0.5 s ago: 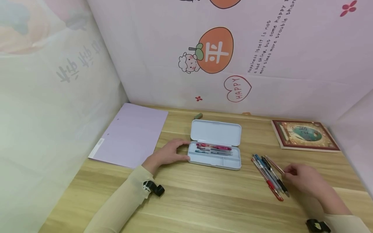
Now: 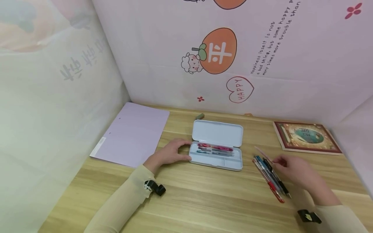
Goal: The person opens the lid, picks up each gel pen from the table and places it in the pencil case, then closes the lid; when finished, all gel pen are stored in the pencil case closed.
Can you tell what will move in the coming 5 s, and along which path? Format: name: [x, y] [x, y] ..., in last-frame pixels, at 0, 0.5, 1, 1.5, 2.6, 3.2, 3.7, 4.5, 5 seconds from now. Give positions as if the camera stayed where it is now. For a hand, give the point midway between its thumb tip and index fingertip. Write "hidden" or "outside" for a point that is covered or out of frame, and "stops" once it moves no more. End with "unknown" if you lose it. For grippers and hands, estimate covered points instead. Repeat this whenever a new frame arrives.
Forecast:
pink gel pen: [270, 161] [244, 154] [223, 152] [216, 151] [213, 152] [216, 154] stops
right hand: [275, 165] [251, 158] [234, 156] [225, 156] [220, 154] [229, 155] [263, 163] [282, 179] [281, 179]

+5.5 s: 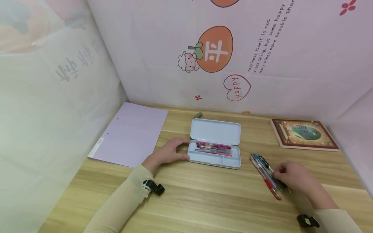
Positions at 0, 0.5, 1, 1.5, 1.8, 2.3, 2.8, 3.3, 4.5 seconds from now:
black gel pen: [274, 173] [273, 170] [267, 161] [251, 153] [243, 149] [234, 144] [222, 144] [216, 146] [216, 148]
right hand: [278, 175] [277, 172] [272, 163] [256, 155] [249, 151] [238, 146] [226, 145] [221, 146] [225, 148]

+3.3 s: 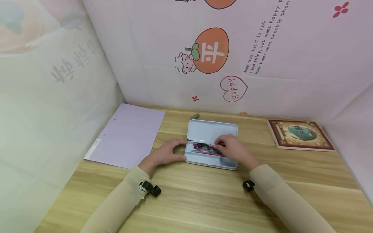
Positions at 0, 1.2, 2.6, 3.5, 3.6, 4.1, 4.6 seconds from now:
blue gel pen: [264, 172] [264, 172] [264, 172] [265, 170] [266, 169] [268, 164] [259, 159]
right hand: [218, 147] [221, 148] [260, 161] [273, 175] [274, 175] [276, 171] [267, 163]

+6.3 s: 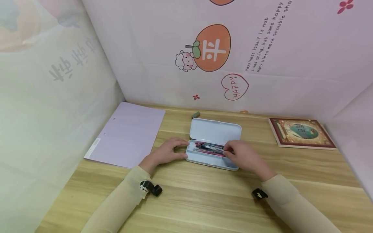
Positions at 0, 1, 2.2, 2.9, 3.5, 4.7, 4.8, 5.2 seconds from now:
blue gel pen: [217, 149] [208, 148] stops
clear gray gel pen: [262, 171] [262, 171] [262, 171] [262, 171] [262, 171] [259, 159] [257, 157] [241, 152]
right hand: [228, 153] [215, 152] [242, 153] [265, 172] [265, 175] [266, 162] [266, 160] [249, 155]

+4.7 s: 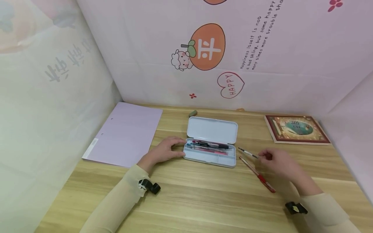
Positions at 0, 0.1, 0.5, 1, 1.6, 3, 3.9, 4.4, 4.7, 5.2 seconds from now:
clear gray gel pen: [255, 156] [253, 154] [238, 149] [216, 150] [207, 149] stops
right hand: [262, 159] [261, 156] [246, 152] [225, 151] [215, 151] [216, 149] [238, 153] [256, 170] [260, 176] [265, 174]

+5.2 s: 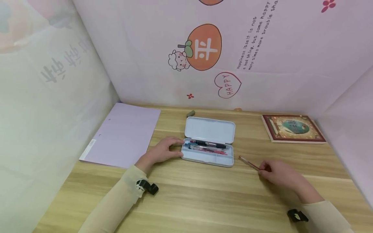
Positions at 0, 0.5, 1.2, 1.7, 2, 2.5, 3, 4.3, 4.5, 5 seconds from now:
light blue pencil case: [209, 142] [209, 142] [209, 142] [209, 142] [209, 142] [209, 142] [209, 142] [209, 145] [209, 148] [208, 152]
red gel pen: [258, 169] [245, 153] [215, 145] [210, 145] [210, 145] [210, 145] [212, 147] [212, 147] [212, 147] hidden
right hand: [262, 173] [250, 157] [221, 147] [219, 149] [218, 149] [219, 145] [240, 124] [240, 131] [241, 137] [237, 152]

